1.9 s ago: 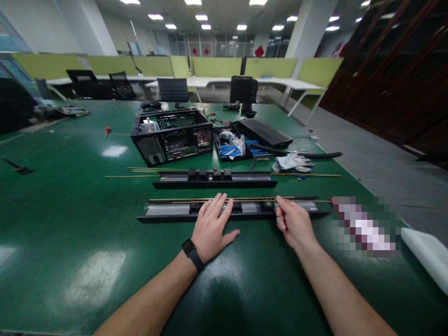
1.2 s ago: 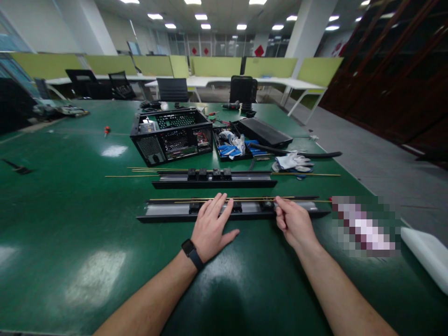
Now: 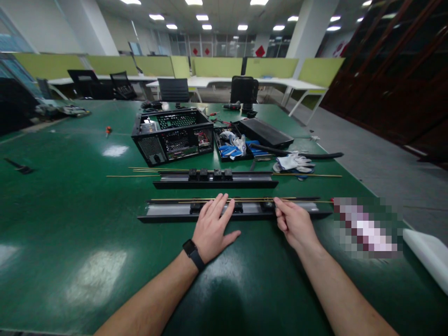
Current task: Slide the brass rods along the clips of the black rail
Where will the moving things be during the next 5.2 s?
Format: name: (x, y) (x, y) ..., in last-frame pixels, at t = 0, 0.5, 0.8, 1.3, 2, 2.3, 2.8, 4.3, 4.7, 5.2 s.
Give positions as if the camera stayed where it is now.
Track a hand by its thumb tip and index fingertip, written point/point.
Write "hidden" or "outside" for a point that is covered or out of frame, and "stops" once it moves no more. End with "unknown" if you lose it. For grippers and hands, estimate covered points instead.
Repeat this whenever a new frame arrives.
long thin brass rod: (293, 201) (295, 201) (296, 200) (298, 201) (302, 201) (303, 201) (306, 201) (312, 200) stops

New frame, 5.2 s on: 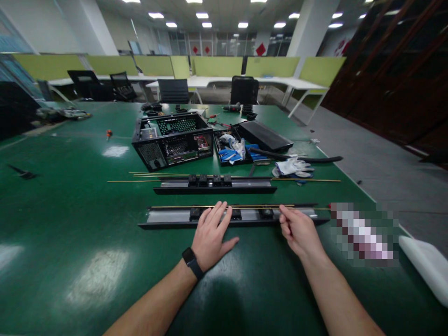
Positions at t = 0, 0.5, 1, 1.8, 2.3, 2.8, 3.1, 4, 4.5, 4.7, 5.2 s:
long thin brass rod: (312, 207) (315, 208) (319, 208) (325, 209) (315, 210) (306, 211) (307, 211) (300, 211) (299, 210) (293, 209) (287, 209)
right hand: (280, 204)/(286, 215) (284, 205)/(288, 211) (288, 204)/(293, 211) (298, 204)/(303, 210) (284, 205)/(288, 212) (272, 208)/(276, 215) (281, 206)/(285, 212) (273, 208)/(279, 216) (279, 205)/(284, 215) (274, 207)/(280, 216) (276, 207)/(280, 215)

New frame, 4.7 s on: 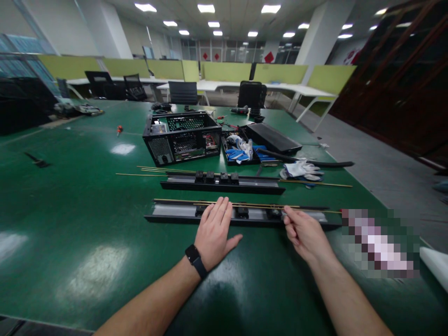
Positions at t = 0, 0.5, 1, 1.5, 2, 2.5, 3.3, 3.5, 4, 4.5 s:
long thin brass rod: (305, 209) (298, 209) (289, 209) (282, 207) (274, 207) (265, 207) (251, 206) (251, 207) (239, 206) (230, 206)

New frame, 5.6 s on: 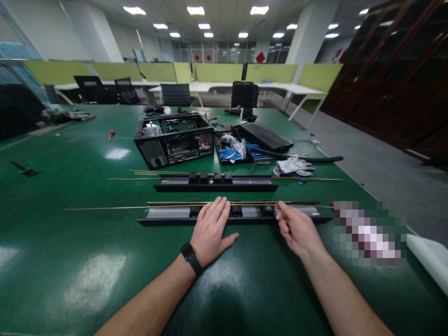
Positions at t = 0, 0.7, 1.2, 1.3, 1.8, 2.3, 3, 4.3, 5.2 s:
long thin brass rod: (204, 205) (190, 206) (185, 207) (188, 205) (170, 206) (168, 207) (158, 207) (161, 207) (156, 208)

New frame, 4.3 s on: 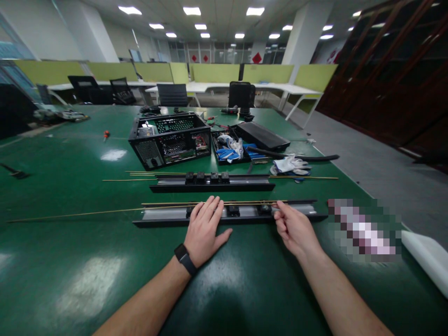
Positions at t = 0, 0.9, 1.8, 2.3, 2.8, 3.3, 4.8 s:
long thin brass rod: (157, 208) (151, 209) (155, 208) (153, 208) (152, 209) (163, 208) (172, 207)
left hand: (228, 227)/(226, 203) (232, 229)/(231, 203) (234, 231)/(232, 204) stops

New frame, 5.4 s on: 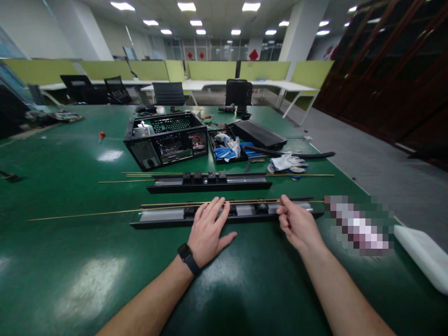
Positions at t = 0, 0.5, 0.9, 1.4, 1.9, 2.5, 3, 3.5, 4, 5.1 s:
long thin brass rod: (174, 207) (180, 207) (180, 207) (185, 207) (193, 206) (201, 206) (204, 206) (209, 205) (218, 205) (229, 205)

